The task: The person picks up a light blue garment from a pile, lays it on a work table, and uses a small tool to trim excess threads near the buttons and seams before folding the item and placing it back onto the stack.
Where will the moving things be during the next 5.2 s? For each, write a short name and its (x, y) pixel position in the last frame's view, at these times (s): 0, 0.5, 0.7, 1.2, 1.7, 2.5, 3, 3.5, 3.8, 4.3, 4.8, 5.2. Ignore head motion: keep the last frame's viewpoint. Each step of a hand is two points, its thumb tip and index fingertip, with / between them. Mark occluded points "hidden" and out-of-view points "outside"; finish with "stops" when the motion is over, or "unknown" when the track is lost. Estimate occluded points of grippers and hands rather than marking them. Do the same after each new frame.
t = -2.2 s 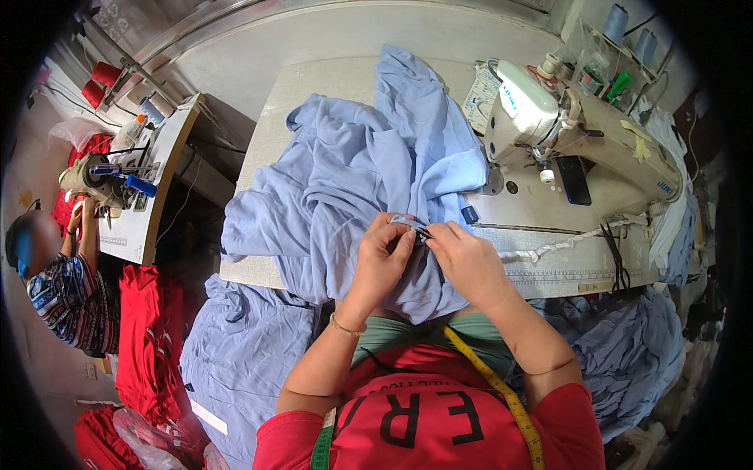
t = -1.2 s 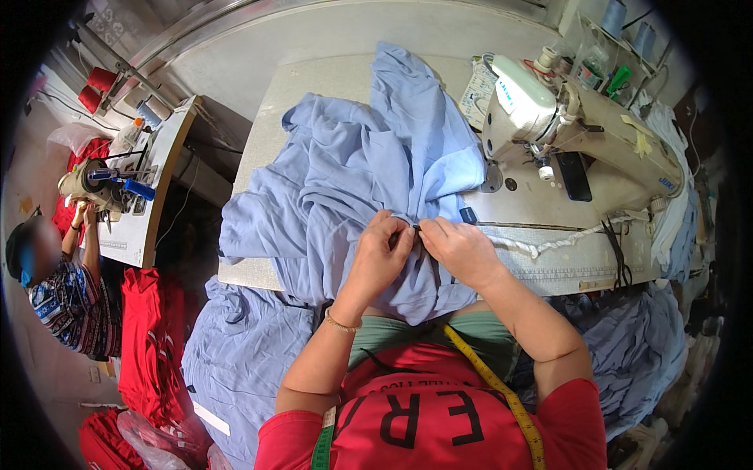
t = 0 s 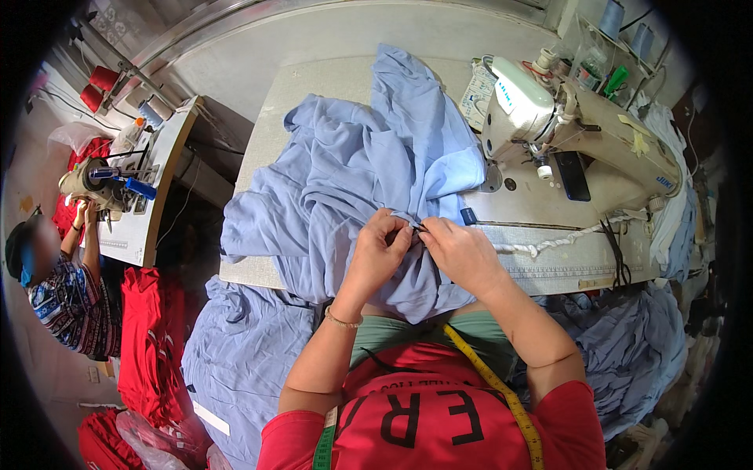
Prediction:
light blue garment: (360, 193) (360, 193) (359, 194) (359, 193) (359, 192) (376, 189) (377, 189) (364, 192) stops
blue-handled thread snips: (426, 231) (425, 230) (424, 230) (421, 227) (423, 227) (519, 208) stops
left hand: (407, 231)/(405, 233) (409, 229)/(406, 233) (409, 229)/(406, 233) (411, 229)/(406, 232) (409, 229)/(405, 232) (415, 234)/(415, 226) (407, 227)/(409, 226) (395, 222)/(401, 220) (385, 221)/(391, 217) (389, 227)/(391, 219) (450, 284)/(423, 224) (394, 218)/(391, 208)
right hand: (424, 237)/(430, 229) (423, 236)/(429, 227) (422, 234)/(427, 226) (426, 235)/(429, 231) (427, 234)/(430, 228) (427, 233)/(424, 224) (552, 182)/(553, 181) (437, 243)/(441, 199) (415, 220)/(419, 188) (427, 235)/(433, 190) (443, 235)/(441, 177) (391, 199)/(369, 160)

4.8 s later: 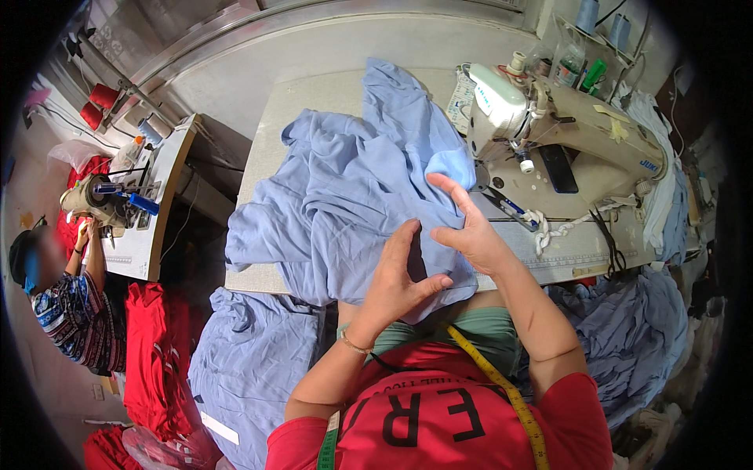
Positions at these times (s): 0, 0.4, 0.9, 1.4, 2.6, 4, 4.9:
left hand: (446, 280)/(417, 224) (389, 220)/(386, 212) (387, 222)/(386, 213) (401, 230)/(397, 221) (394, 227)/(396, 220) (417, 256)/(409, 245) (419, 232)/(417, 229)
right hand: (436, 233)/(431, 178) (385, 202)/(363, 166) (409, 229)/(413, 222) (410, 226)/(414, 222) (414, 231)/(422, 224) (446, 222)/(434, 215) (438, 234)/(435, 223)

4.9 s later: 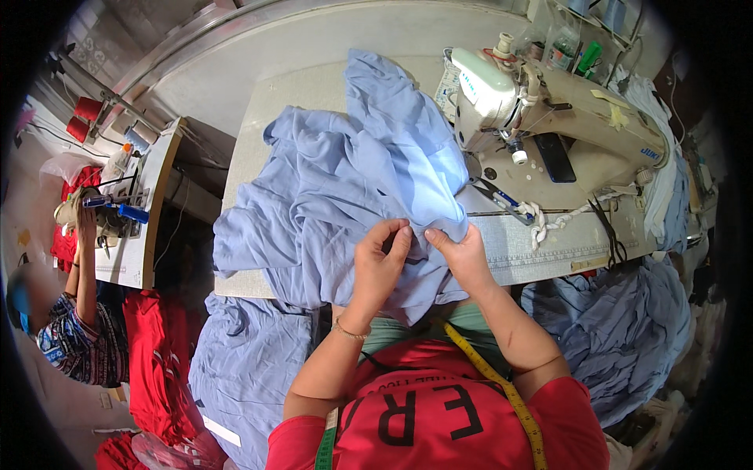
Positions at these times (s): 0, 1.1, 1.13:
left hand: (407, 231)/(406, 227) (429, 257)/(413, 232) (432, 260)/(414, 232)

